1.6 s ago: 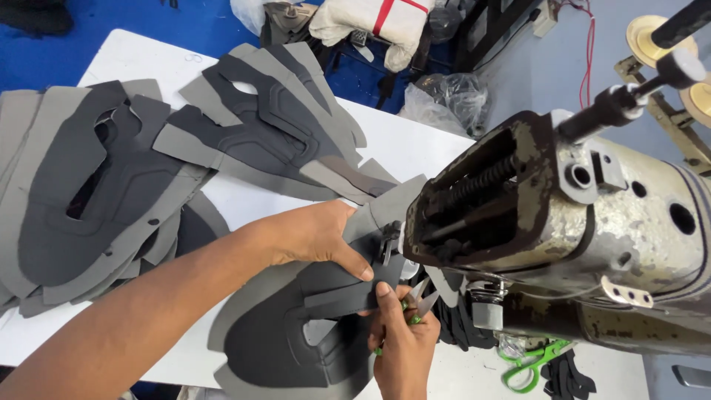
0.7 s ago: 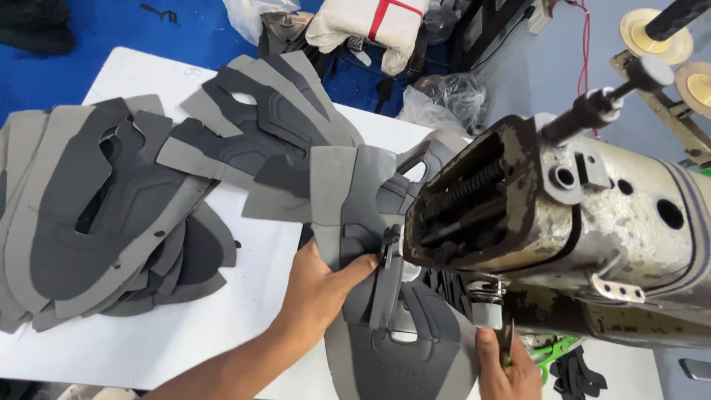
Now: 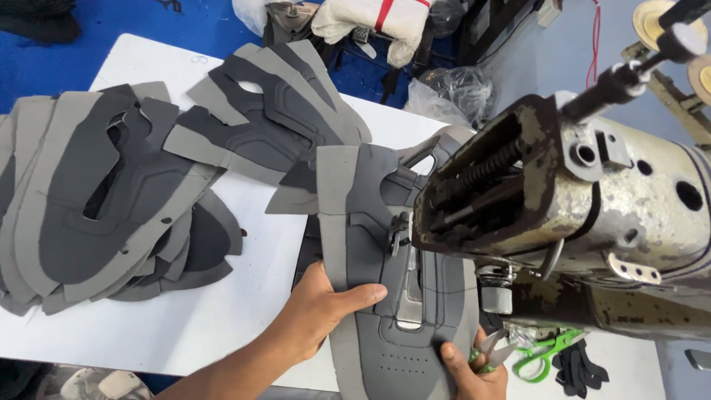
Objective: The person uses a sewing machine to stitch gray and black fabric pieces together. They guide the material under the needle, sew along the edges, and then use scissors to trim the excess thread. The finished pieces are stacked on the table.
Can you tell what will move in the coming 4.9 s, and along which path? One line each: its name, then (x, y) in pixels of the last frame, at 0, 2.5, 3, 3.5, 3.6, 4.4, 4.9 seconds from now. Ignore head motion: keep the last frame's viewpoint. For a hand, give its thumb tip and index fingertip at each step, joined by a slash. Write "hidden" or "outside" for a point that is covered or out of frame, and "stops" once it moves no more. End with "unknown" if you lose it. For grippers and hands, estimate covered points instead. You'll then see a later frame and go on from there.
green-handled thread snips: (487, 354) hidden hidden hidden (325, 306) (224, 379) (385, 375)
gray and black shoe upper: (389, 283) (395, 253) (397, 242) (368, 251) (368, 251) (368, 251) (380, 254)
gray and black shoe upper: (306, 187) hidden (317, 136) (230, 166) (210, 189) (151, 208) (293, 162)
left hand: (380, 292)/(383, 271) (341, 209)/(309, 156) (360, 178)/(347, 152) (268, 251)/(262, 211) (259, 258)/(252, 225) (226, 266)/(207, 231) (342, 216)/(347, 192)

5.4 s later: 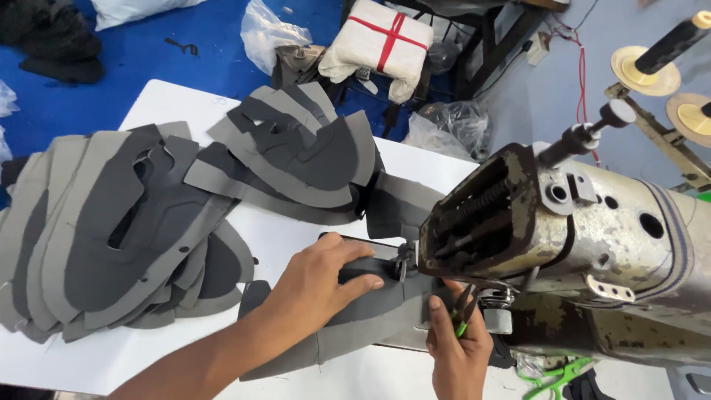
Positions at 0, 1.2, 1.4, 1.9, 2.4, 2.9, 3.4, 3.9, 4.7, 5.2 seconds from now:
green-handled thread snips: (462, 314) (468, 337) (461, 343) (467, 333) (466, 308) (440, 325) (456, 293) (454, 311) (421, 394) (493, 333)
gray and black shoe upper: (372, 300) (364, 294) (385, 276) (388, 272) (395, 274) (376, 287) (371, 276) (372, 270) (447, 225) (447, 225)
gray and black shoe upper: (306, 156) (306, 156) (306, 156) (306, 156) (306, 156) (306, 156) (306, 156) (306, 156) (306, 156) (283, 236)
left hand: (378, 288)/(368, 259) (364, 287)/(367, 255) (377, 327)/(372, 275) (375, 318)/(369, 267) (381, 287)/(376, 238) (380, 253)/(404, 236) (375, 289)/(366, 238) (368, 244)/(403, 226) (370, 223)/(377, 203) (271, 227)/(243, 197)
right hand: (434, 303)/(444, 280) (441, 319)/(460, 294) (424, 343)/(446, 300) (433, 328)/(448, 295) (436, 300)/(449, 300) (406, 315)/(415, 289) (434, 295)/(429, 285) (418, 295)/(423, 278) (404, 375)/(405, 375) (486, 326)/(491, 323)

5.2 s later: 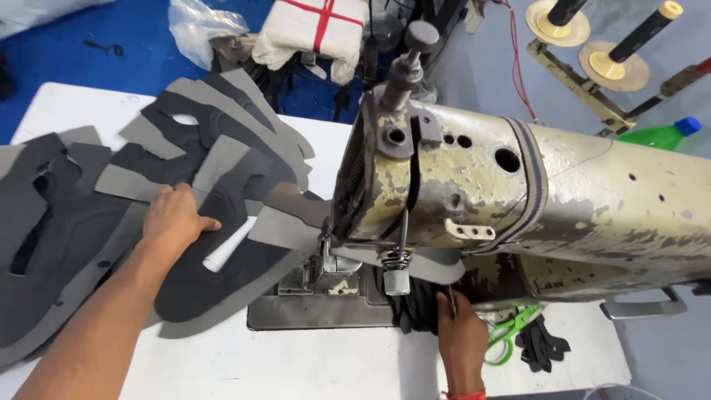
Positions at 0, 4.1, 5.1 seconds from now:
green-handled thread snips: (452, 303) hidden (353, 377)
gray and black shoe upper: (228, 233) (202, 160) (202, 160)
gray and black shoe upper with dots: (50, 239) (342, 359) (321, 360)
left hand: (219, 226)/(185, 199) outside/(292, 393) outside/(283, 394)

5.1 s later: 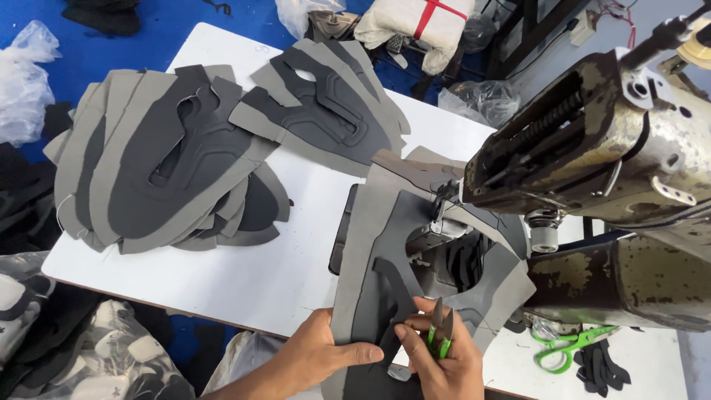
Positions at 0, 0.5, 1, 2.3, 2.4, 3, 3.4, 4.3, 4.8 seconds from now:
green-handled thread snips: (440, 332) (498, 360) (520, 368) (519, 373) (519, 377) (515, 348) (498, 332) (493, 340) (478, 364)
gray and black shoe upper with dots: (411, 311) (416, 304) (434, 306) (434, 304) (435, 304) (433, 304) (428, 296) (447, 299) (450, 308)
black fabric strip: (398, 302) (388, 295) (401, 294) (404, 298) (405, 298) (417, 314) (420, 318) (429, 327) (424, 328)
left hand: (378, 352)/(376, 332) (372, 348)/(367, 323) (391, 343)/(381, 309) (390, 350)/(385, 313) (388, 352)/(385, 316) (394, 370)/(399, 327) (396, 370)/(399, 330) (392, 365)/(390, 335) (433, 324)/(423, 310)
right hand: (404, 332)/(419, 304) (466, 334)/(486, 324) (477, 350)/(508, 318) (473, 356)/(506, 323) (473, 357)/(507, 325) (484, 333)/(477, 311) (461, 320)/(449, 304) (447, 328)/(454, 317) (439, 340)/(444, 333)

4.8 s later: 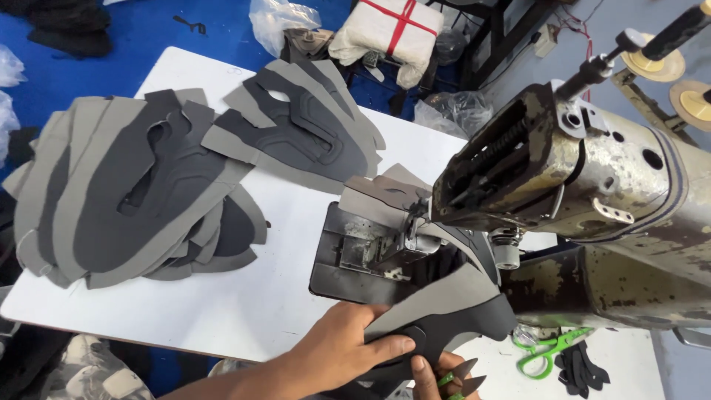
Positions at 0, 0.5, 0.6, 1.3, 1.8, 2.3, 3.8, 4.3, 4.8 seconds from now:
green-handled thread snips: (459, 382) (426, 332) (425, 314) (409, 274) (432, 267) (438, 262) (508, 341) hidden hidden
gray and black shoe upper with dots: (428, 328) (356, 315) (353, 305) (344, 264) (347, 272) (349, 274) (401, 270) (408, 259) (409, 263)
black fabric strip: (402, 350) (360, 322) (357, 305) (352, 248) (370, 259) (375, 257) (409, 250) (412, 237) (412, 238)
left hand: (406, 347)/(398, 332) (399, 288)/(390, 288) (399, 271)/(390, 271) (394, 230)/(390, 231) (399, 226)/(400, 221) (394, 231)/(391, 209) (407, 258)/(403, 245) (409, 257)/(407, 244) (409, 247)/(407, 238)
right hand: (420, 360)/(425, 353) (393, 320)/(398, 305) (392, 305)/(396, 300) (381, 259)/(384, 267) (402, 253)/(402, 256) (412, 249)/(405, 258) (465, 326)/(497, 299) unknown

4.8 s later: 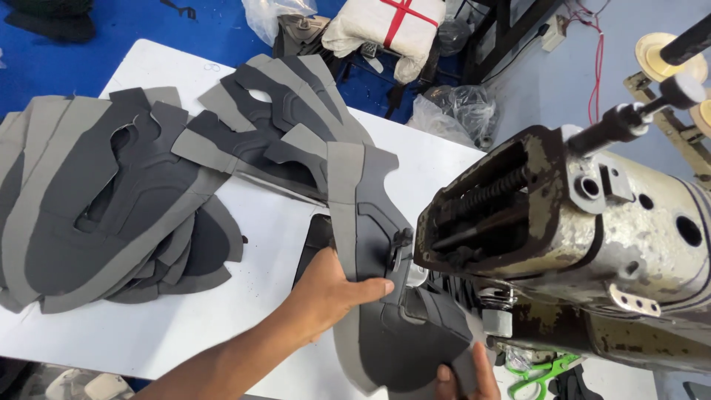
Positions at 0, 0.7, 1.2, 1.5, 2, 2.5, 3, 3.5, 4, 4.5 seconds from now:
green-handled thread snips: hidden hidden (377, 350) (341, 312) (275, 249) (319, 318) (359, 382) (458, 309) (452, 320) (458, 348)
gray and black shoe upper: (298, 167) (298, 167) (285, 154) (240, 165) (208, 183) (228, 162) (259, 175) stops
gray and black shoe upper with dots: (394, 283) (390, 253) (386, 258) (386, 258) (386, 258) (386, 258) (384, 270) (365, 294) (343, 270) (383, 270)
black fabric strip: (398, 261) (386, 219) (370, 222) (370, 222) (370, 222) (370, 222) (373, 227) (365, 261) (362, 243) (380, 287)
left hand: (387, 289)/(388, 273) (379, 278)/(377, 252) (314, 216)/(308, 174) (284, 225)/(265, 166) (266, 248)/(229, 186) (257, 229)/(228, 173) (326, 205)/(332, 183) (362, 285)/(359, 247) (364, 260)/(366, 227) (384, 315)/(375, 268)

